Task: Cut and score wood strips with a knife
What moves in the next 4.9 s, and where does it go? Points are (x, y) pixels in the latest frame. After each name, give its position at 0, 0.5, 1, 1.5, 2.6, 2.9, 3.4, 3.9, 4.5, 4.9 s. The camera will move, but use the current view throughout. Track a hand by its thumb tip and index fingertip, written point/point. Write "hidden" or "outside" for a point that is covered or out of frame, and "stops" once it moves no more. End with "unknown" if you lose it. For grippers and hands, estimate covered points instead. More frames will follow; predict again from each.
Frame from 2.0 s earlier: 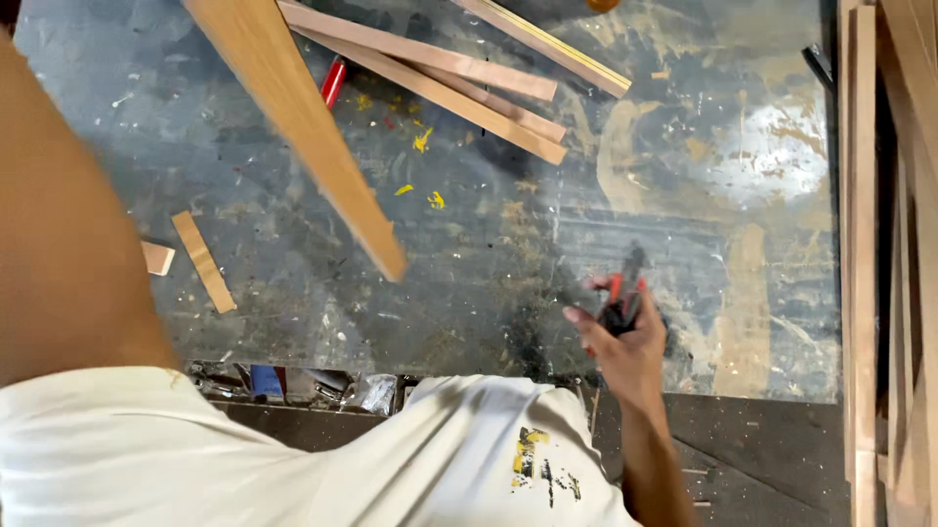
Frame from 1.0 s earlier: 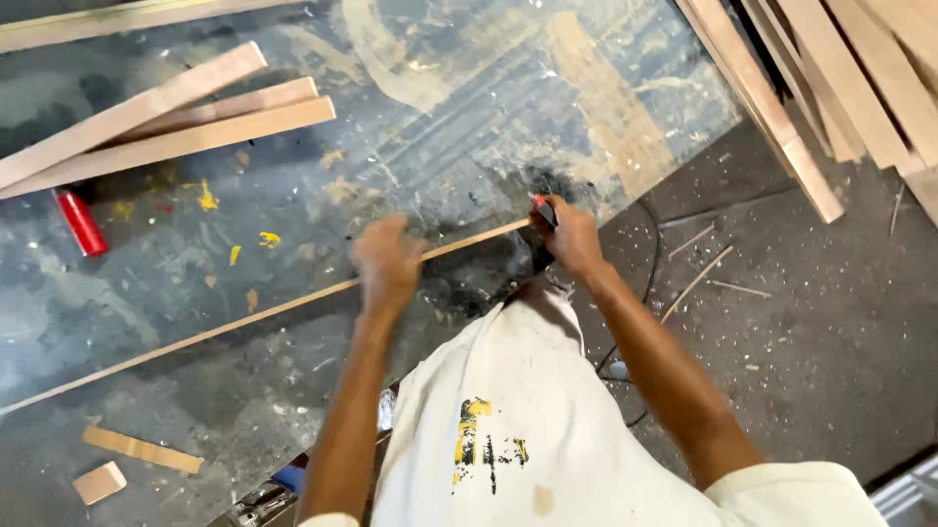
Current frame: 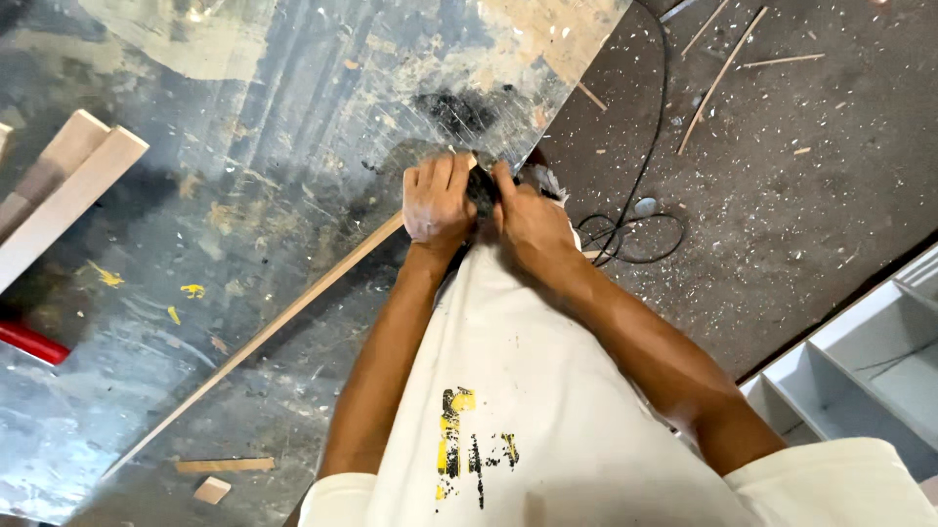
red and black utility knife: (495, 181) (493, 180) (498, 193) (491, 186) (530, 194) (509, 244) (533, 237) (574, 229) (490, 198) (335, 128)
long thin wood strip: (293, 312) (293, 302) (294, 311) (288, 313) (255, 380) (243, 413) (247, 426) (232, 426) (233, 355) outside
left hand: (461, 182)/(466, 158) (457, 173)/(463, 155) (461, 175)/(467, 168) (457, 175)/(462, 164) (466, 235)/(468, 218) (484, 291)/(464, 263) (478, 303)/(471, 272) (495, 313)/(490, 250) (338, 288)/(345, 293) outside
right hand: (498, 210)/(496, 169) (497, 202)/(493, 175) (500, 220)/(497, 187) (501, 209)/(500, 187) (511, 219)/(503, 194) (490, 256)/(489, 246) (498, 264)/(504, 259) (533, 228)/(540, 219) (464, 217)/(499, 234) (307, 154)/(320, 143)

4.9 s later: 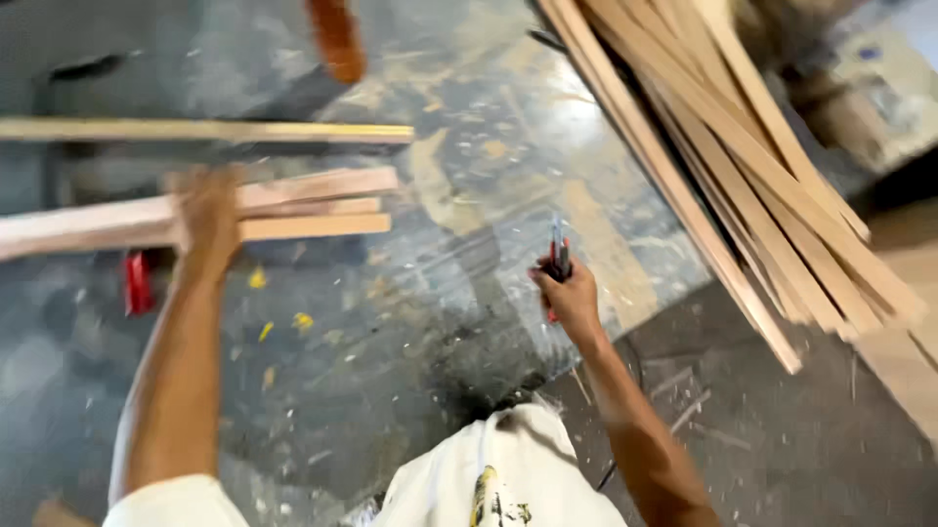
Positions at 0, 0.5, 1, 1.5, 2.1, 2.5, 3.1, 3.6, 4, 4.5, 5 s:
red and black utility knife: (557, 266) (730, 254) (724, 295) (633, 382) (488, 327) (591, 340) (595, 358) (591, 366) (602, 366) (587, 366) (587, 367)
long thin wood strip: (147, 217) (208, 198) stops
long thin wood strip: (667, 176) (683, 167) (659, 195) (298, 331) (377, 370) (420, 346) (519, 310) (552, 283) (575, 276) (587, 282) (588, 284)
left hand: (226, 215)/(235, 169) (390, 340)/(363, 313) (416, 344)/(411, 323) (491, 364)/(493, 366) (358, 375)/(366, 363) (528, 347)/(530, 322) (581, 338)/(572, 337) stops
right hand: (533, 270)/(541, 269) (722, 265)/(744, 245) (698, 304)/(710, 314) (622, 418)/(623, 400) (509, 338)/(507, 331) (573, 346)/(585, 334) (592, 369)/(599, 371) (588, 377)/(594, 378) (595, 368)/(601, 375) (583, 374)/(589, 376) (582, 377)/(588, 380)

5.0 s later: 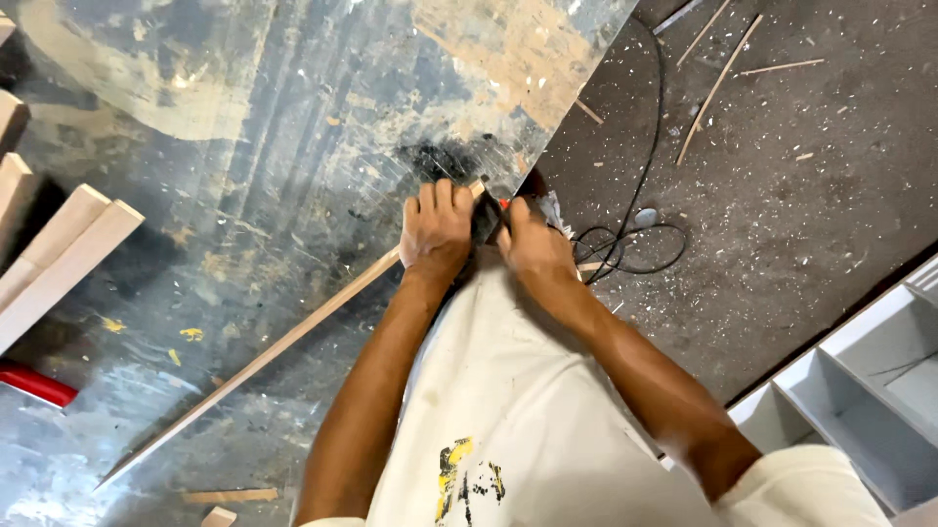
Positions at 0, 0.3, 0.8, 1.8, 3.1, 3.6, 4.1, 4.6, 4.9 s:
red and black utility knife: (504, 211) (523, 217) (556, 241) (537, 288) (546, 289) (500, 346) (400, 289) (310, 390) (388, 288)
long thin wood strip: (296, 332) (292, 336) (278, 353) (232, 478) (225, 440) (230, 397) outside (5, 460) (113, 506)
left hand: (464, 195)/(457, 202) (465, 190)/(460, 200) (463, 198)/(457, 202) (482, 324)/(466, 309) (479, 354)/(471, 287) (380, 338)/(344, 284) outside outside (64, 494)/(99, 476)
right hand: (501, 232)/(514, 224) (518, 234)/(532, 228) (548, 258)/(562, 255) (491, 285)/(513, 268) (498, 287)/(514, 279) (451, 318)/(456, 330) (347, 278)/(355, 274) (321, 420)/(302, 384) (385, 305)/(376, 285)

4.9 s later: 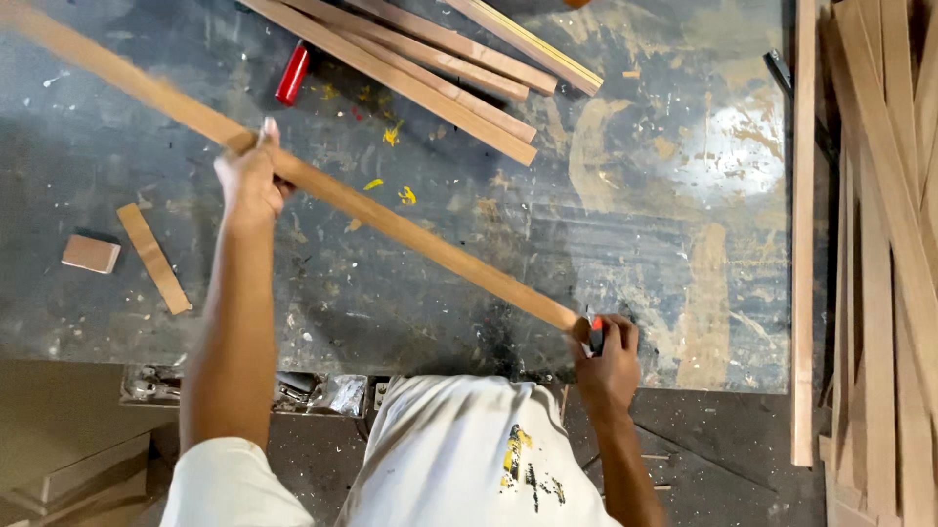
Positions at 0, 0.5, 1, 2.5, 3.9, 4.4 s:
red and black utility knife: (595, 332) (631, 354) (663, 391) (615, 411) (611, 406) (614, 398)
long thin wood strip: (293, 170) (350, 239) (427, 276) (560, 303) (554, 294) (538, 292)
left hand: (269, 122)/(266, 141) (345, 226)/(325, 236) (601, 379)/(617, 359) (642, 364)/(644, 364) stops
right hand: (570, 335)/(593, 324) (611, 359)/(622, 353) (639, 385)/(658, 385) (611, 417)/(612, 418) (598, 418)/(603, 421) (604, 409)/(607, 412)

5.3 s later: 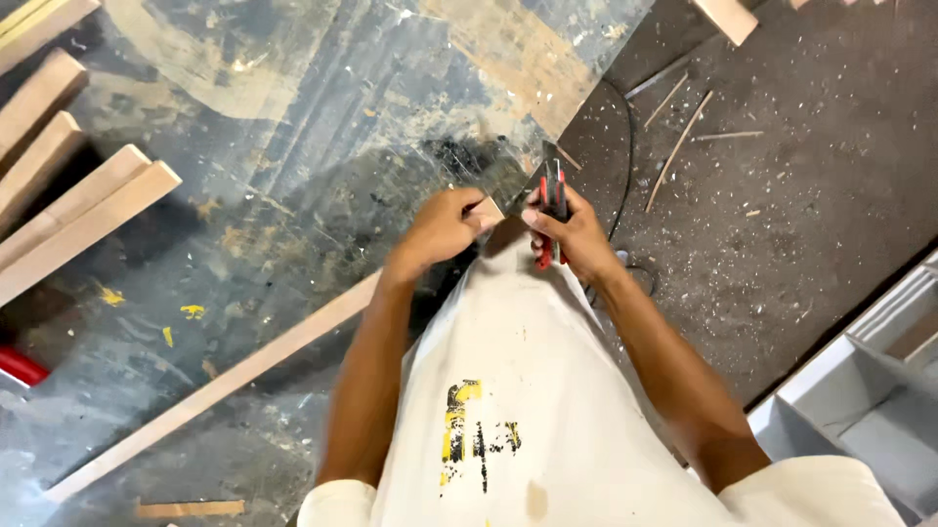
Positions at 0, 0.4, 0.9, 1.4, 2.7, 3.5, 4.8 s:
red and black utility knife: (551, 205) (533, 204) (529, 209) (602, 204) (539, 224) (597, 20) (670, 233)
long thin wood strip: (278, 350) (260, 368) (262, 367) (249, 380) (300, 328) (17, 192) (53, 137)
long thin wood strip: (724, 16) (724, 16) (724, 16) (724, 16) (724, 16) (724, 16) (329, 195)
left hand: (483, 222)/(481, 214) (490, 260)/(476, 235) (484, 262)/(479, 242) (490, 274)/(482, 254) (380, 323)/(385, 326) (23, 245)/outside (402, 226)/(397, 248)
right hand: (526, 223)/(533, 204) (497, 235)/(511, 201) (494, 221)/(508, 202) (580, 243)/(593, 213) (517, 225)/(526, 238) (590, 45)/(598, 41) (637, 246)/(644, 218)

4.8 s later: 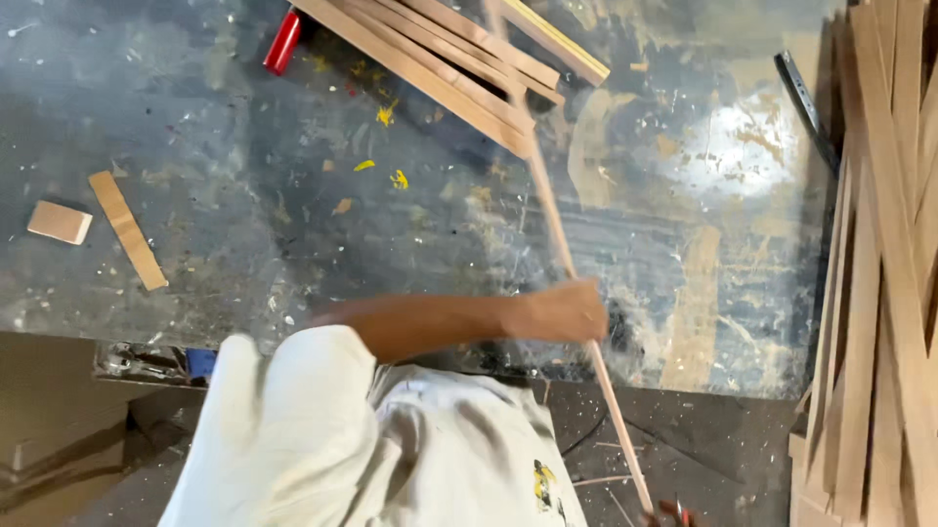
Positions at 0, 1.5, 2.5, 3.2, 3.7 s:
red and black utility knife: (674, 514) (626, 391) (624, 401) (615, 385) (616, 388)
long thin wood strip: (564, 256) (515, 289) (592, 315) (607, 316) (606, 312)
left hand: (584, 318)/(568, 323) (620, 368)/(619, 359) (625, 367)/(624, 363) stops
right hand: (649, 498)/(662, 487) (619, 398)/(622, 395) (619, 404)/(617, 404) (609, 395)/(608, 395) (612, 395)/(610, 397)

